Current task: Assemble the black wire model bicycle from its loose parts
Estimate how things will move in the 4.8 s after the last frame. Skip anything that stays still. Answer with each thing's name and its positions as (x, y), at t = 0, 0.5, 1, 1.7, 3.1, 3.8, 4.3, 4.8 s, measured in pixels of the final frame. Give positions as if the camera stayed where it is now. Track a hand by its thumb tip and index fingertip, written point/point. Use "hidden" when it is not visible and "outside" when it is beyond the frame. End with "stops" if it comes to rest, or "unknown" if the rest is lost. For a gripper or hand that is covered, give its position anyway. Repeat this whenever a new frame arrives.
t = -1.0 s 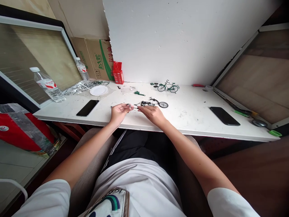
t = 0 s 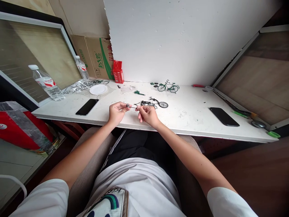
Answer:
small thin screwdriver: (135, 108) (135, 108) (136, 109) (135, 110) (147, 101) stops
black wire bicycle frame: (112, 106) (112, 106) (112, 106) (112, 106) (120, 108) (131, 107) (132, 109) (132, 110)
small silver crank and pedal piece: (129, 106) (129, 106) (129, 107) (129, 108) (139, 109) (139, 108) (138, 109) (138, 111)
left hand: (133, 107)/(128, 107) (132, 107)/(129, 107) (134, 108)/(130, 107) (132, 108)/(130, 108) (115, 108)/(117, 105) (132, 109)/(130, 109) (135, 111)/(133, 111) (136, 112)/(132, 113)
right hand: (137, 105)/(137, 112) (137, 105)/(136, 113) (137, 110)/(139, 114) (137, 108)/(137, 115) (138, 110)/(147, 108) (141, 108)/(149, 108) (140, 110)/(148, 109) (140, 111)/(148, 110)

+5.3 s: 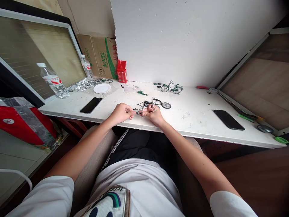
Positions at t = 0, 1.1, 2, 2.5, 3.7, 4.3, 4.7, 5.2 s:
small thin screwdriver: (152, 104) (151, 104) (154, 99) (152, 100) (162, 97) (148, 98) (145, 98) (156, 97)
black wire bicycle frame: (136, 112) (137, 113) (136, 109) (136, 114) (132, 106) (129, 103) stops
small silver crank and pedal piece: (140, 113) (142, 114) (143, 107) (142, 111) (131, 102) (128, 99) stops
left hand: (138, 113)/(135, 114) (138, 114)/(136, 116) (133, 101)/(132, 103) (137, 114)/(136, 113) (134, 110)/(133, 105) (131, 107)/(131, 102) (132, 106)/(133, 105) (133, 106)/(133, 105)
right hand: (141, 113)/(152, 110) (141, 114)/(151, 109) (143, 109)/(153, 107) (143, 111)/(152, 108) (159, 105)/(161, 103) (149, 107)/(149, 104) (147, 104)/(147, 103) (147, 100)/(154, 102)

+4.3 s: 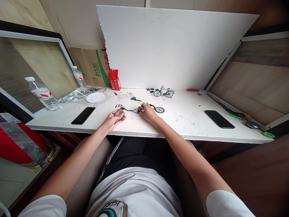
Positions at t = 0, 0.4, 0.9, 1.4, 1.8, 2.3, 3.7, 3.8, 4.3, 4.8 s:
small thin screwdriver: (140, 104) (138, 104) (148, 102) (145, 104) (142, 106) (142, 105) (156, 101) (155, 102) (153, 104) (153, 105)
black wire bicycle frame: (121, 110) (122, 111) (122, 111) (124, 113) (126, 116) (126, 116) (123, 114) (123, 113) (125, 116) (124, 116)
small silver crank and pedal piece: (120, 107) (121, 107) (121, 108) (122, 109) (126, 111) (126, 112) (122, 110) (122, 109) (123, 111) (123, 112)
left hand: (124, 115)/(124, 110) (125, 113)/(125, 112) (126, 113)/(126, 112) (128, 115)/(127, 114) (130, 117)/(130, 117) (131, 118)/(130, 118) (127, 114)/(125, 115) (128, 115)/(126, 116) (129, 118)/(128, 119) (129, 118)/(128, 118)
right hand: (142, 112)/(142, 110) (140, 110)/(141, 109) (139, 106)/(146, 108) (135, 109)/(144, 111) (132, 113)/(141, 113) (132, 114)/(142, 112) (156, 110)/(157, 107) (157, 112)/(158, 108) (155, 113)/(157, 109) (154, 113)/(156, 109)

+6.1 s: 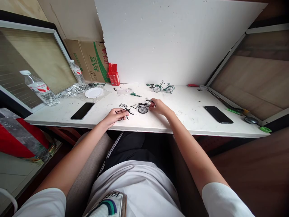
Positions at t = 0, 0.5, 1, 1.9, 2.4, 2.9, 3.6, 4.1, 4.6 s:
small thin screwdriver: (150, 101) (148, 100) (146, 94) (140, 96) (140, 100) (140, 100) (139, 100) (139, 101) (142, 102)
black wire bicycle frame: (125, 112) (125, 112) (128, 113) (130, 114) (130, 115) (130, 114) (130, 114) (130, 115) (126, 110)
small silver crank and pedal piece: (124, 107) (124, 107) (127, 108) (131, 110) (132, 111) (132, 110) (131, 111) (132, 111) (126, 106)
left hand: (129, 113)/(128, 114) (129, 115)/(128, 114) (132, 116)/(132, 116) (134, 118)/(134, 118) (134, 119)/(135, 120) (133, 117)/(133, 119) (134, 118)/(134, 119) (134, 118)/(135, 118) (132, 113)/(129, 112)
right hand: (151, 109)/(153, 106) (150, 108)/(149, 105) (138, 106)/(145, 101) (136, 113)/(141, 105) (137, 114)/(141, 108) (136, 113)/(139, 106) (136, 115)/(140, 108) (135, 115)/(140, 108) (141, 99)/(141, 104)

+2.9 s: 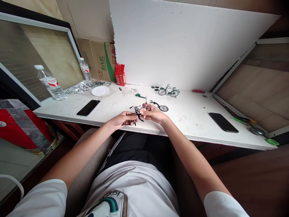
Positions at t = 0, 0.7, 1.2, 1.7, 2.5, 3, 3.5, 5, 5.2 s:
small silver crank and pedal piece: (137, 110) (136, 111) (137, 112) (132, 106) (132, 106) (132, 106) stops
left hand: (138, 118)/(138, 119) (138, 119)/(138, 120) (139, 119)/(140, 119) (137, 114)/(134, 112) (137, 113)/(134, 113) stops
right hand: (142, 114)/(145, 108) (141, 116)/(145, 109) (141, 116)/(145, 110) (147, 100)/(146, 106) (147, 100)/(146, 102) (145, 99)/(145, 102) (144, 102)/(144, 104) (143, 104)/(143, 106) (142, 105)/(143, 106)

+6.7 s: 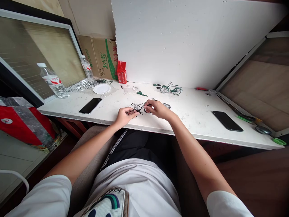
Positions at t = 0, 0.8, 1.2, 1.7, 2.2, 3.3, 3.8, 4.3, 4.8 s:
small thin screwdriver: (144, 106) (144, 109) (143, 107) (143, 108) (142, 108) (139, 108) (139, 107) (138, 108) (136, 109)
black wire bicycle frame: (134, 112) (135, 112) (133, 110) (132, 110) (132, 110) (129, 109) (129, 109) (128, 109) (126, 112)
small silver crank and pedal piece: (135, 107) (136, 108) (135, 106) (134, 106) (134, 106) (132, 105) (132, 106) (131, 105) (128, 107)
left hand: (141, 114)/(137, 114) (140, 115)/(137, 115) (139, 113)/(135, 113) (137, 112)/(134, 111) (137, 113)/(134, 112) (135, 112)/(131, 111) (135, 112)/(132, 111) (134, 115)/(131, 113) (130, 116)/(129, 115)
right hand: (144, 107)/(146, 109) (143, 107)/(148, 115) (144, 108)/(146, 109) (143, 108)/(143, 110) (142, 108)/(145, 113) (140, 109)/(141, 112) (140, 104)/(142, 113) (139, 109)/(140, 109) (137, 109)/(139, 110)

